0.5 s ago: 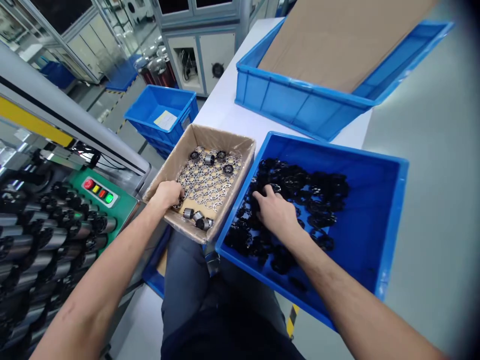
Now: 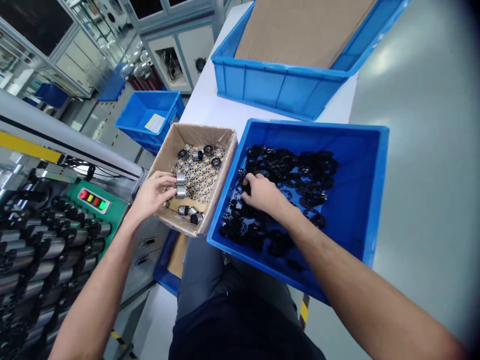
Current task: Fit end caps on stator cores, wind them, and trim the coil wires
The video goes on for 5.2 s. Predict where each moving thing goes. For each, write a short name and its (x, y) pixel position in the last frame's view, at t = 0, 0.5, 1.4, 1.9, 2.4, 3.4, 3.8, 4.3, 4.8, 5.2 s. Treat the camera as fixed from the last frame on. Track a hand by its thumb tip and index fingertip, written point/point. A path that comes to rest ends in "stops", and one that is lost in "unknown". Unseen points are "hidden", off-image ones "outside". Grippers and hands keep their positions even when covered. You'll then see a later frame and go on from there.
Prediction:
steel stator core: (181, 181) (200, 191) (201, 194) (188, 194) (203, 195) (193, 209) hidden hidden hidden hidden
steel stator core: (181, 192) (197, 205) (201, 209) (192, 205) (200, 208) hidden hidden hidden hidden hidden
black plastic end cap: (247, 188) (253, 176) (204, 192) (211, 185) (207, 194) hidden hidden hidden hidden hidden
black plastic end cap: hidden hidden hidden hidden hidden (224, 179) (207, 184) (204, 191) (204, 196) (206, 196)
steel stator core: hidden hidden hidden hidden hidden hidden (186, 189) (201, 193) (203, 197) (204, 197)
left hand: (182, 190)/(179, 186) (197, 178)/(203, 184) (197, 184)/(211, 176) (181, 175)/(192, 183) (197, 183)/(212, 189) (194, 212)/(198, 210) (192, 188)/(192, 178) (192, 181)/(211, 184) (192, 183)/(217, 193) (193, 182)/(214, 196)
right hand: (243, 194)/(243, 186) (240, 182)/(243, 173) (200, 203)/(203, 189) (205, 195)/(218, 185) (213, 192)/(201, 187) (224, 173)/(218, 176) (209, 194)/(205, 180) (207, 200)/(199, 183) (205, 203)/(197, 198) (209, 201)/(199, 196)

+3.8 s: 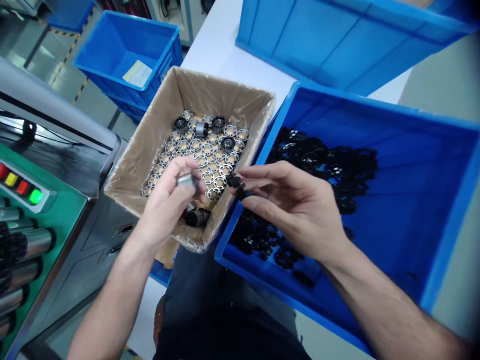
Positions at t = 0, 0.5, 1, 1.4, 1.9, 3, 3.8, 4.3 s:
black plastic end cap: (236, 184) (225, 193) (221, 200) (224, 200) (227, 203) hidden hidden hidden
steel stator core: (187, 184) (213, 192) (216, 198) (216, 199) (220, 202) (209, 190) (215, 202) (222, 203)
black plastic end cap: hidden hidden hidden hidden hidden (281, 190) (228, 202) (234, 207)
left hand: (201, 184)/(198, 165) (201, 171)/(227, 177) (202, 176)/(235, 192) (204, 174)/(229, 196) (215, 180)/(244, 183) (210, 172)/(221, 168) (207, 184)/(231, 174) (217, 183)/(239, 184)
right hand: (236, 201)/(236, 175) (224, 207)/(221, 180) (221, 212)/(214, 207) (226, 209)/(217, 203) (228, 217)/(221, 209) (271, 195)/(261, 182) (221, 218)/(220, 192) (225, 218)/(219, 206)

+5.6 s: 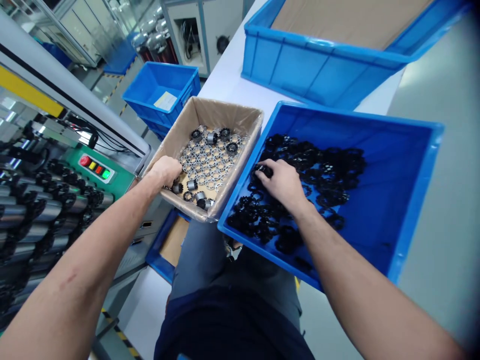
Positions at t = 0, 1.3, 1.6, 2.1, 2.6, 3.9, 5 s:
steel stator core: hidden (222, 174) (222, 176) (222, 177) (205, 173) (207, 175) hidden
black plastic end cap: (265, 172) (225, 169) (225, 174) (226, 176) hidden hidden hidden
left hand: (173, 185)/(173, 179) (215, 161)/(233, 164) (217, 161)/(234, 177) (222, 161)/(241, 173) (216, 156)/(225, 165) (219, 177)/(215, 173) (225, 160)/(224, 172)
right hand: (258, 171)/(256, 167) (219, 185)/(231, 163) (221, 188)/(224, 171) (221, 188)/(222, 173) (237, 173)/(231, 167) (254, 164)/(253, 158) (232, 173)/(245, 163)

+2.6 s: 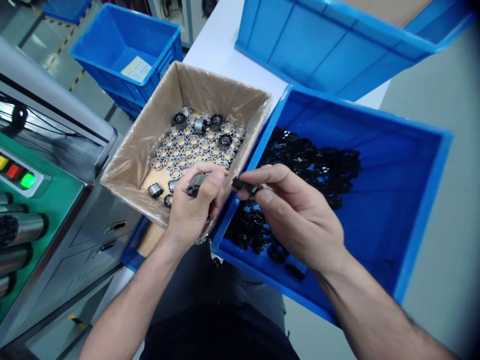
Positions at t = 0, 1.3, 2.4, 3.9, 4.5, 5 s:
steel stator core: hidden hidden (216, 191) (231, 200) (220, 179) (224, 187)
black plastic end cap: hidden hidden (254, 184) (241, 203) (244, 200) (239, 196)
left hand: (217, 161)/(225, 171) (213, 187)/(206, 179) (230, 167)/(221, 180) (227, 184)/(246, 182) (226, 167)/(229, 168) unknown
right hand: (253, 193)/(242, 182) (260, 170)/(259, 161) (240, 189)/(254, 171) (245, 193)/(239, 194) (242, 199)/(242, 189) (237, 189)/(238, 186)

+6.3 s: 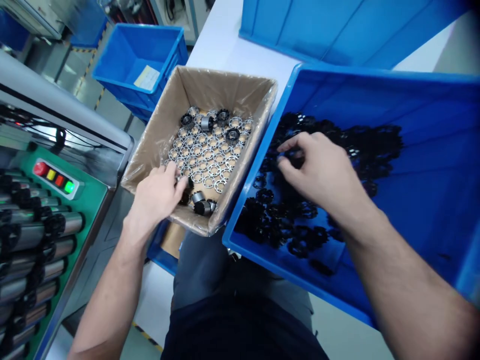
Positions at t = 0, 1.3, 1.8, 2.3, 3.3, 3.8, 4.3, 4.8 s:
steel stator core: hidden (209, 152) (225, 177) (236, 186) hidden hidden hidden hidden
steel stator core: hidden (214, 175) (225, 199) (234, 208) (227, 176) (235, 181) (231, 186) hidden
black plastic end cap: hidden (271, 167) (250, 180) (247, 185) hidden hidden hidden hidden
black plastic end cap: hidden (285, 149) (279, 154) (269, 164) (261, 171) (246, 180) (244, 184) hidden
left hand: (190, 178)/(183, 178) (215, 165)/(221, 151) (212, 154)/(240, 174) (232, 168)/(254, 159) (228, 156)/(239, 157) (237, 164)/(256, 163) (253, 188)/(249, 162) (192, 166)/(175, 142)
right hand: (269, 163)/(270, 154) (257, 163)/(272, 153) (241, 173)/(252, 167) (245, 183)/(257, 188) (258, 173)/(241, 162) (250, 173)/(247, 177) (253, 175)/(251, 176) (255, 190)/(253, 171)

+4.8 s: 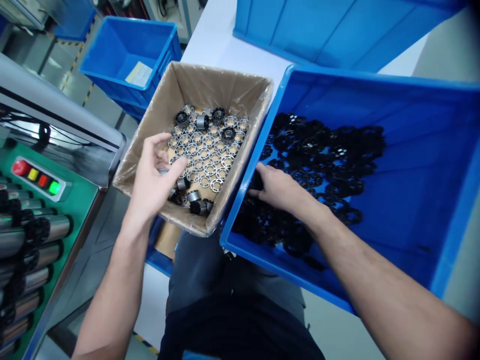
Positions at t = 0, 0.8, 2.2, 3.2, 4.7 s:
steel stator core: hidden (220, 186) (235, 190) (231, 181) hidden
black plastic end cap: hidden (252, 177) (246, 190) (245, 182) hidden
black plastic end cap: hidden (274, 183) (276, 191) (275, 195) hidden
left hand: (189, 166)/(172, 142) (253, 180)/(236, 184) (237, 165)/(255, 172) (227, 161)/(240, 172) (174, 166)/(181, 153)
right hand: (250, 190)/(249, 171) (248, 175)/(247, 165) (244, 183)/(247, 175) (232, 183)/(247, 173) (256, 198)/(247, 195)

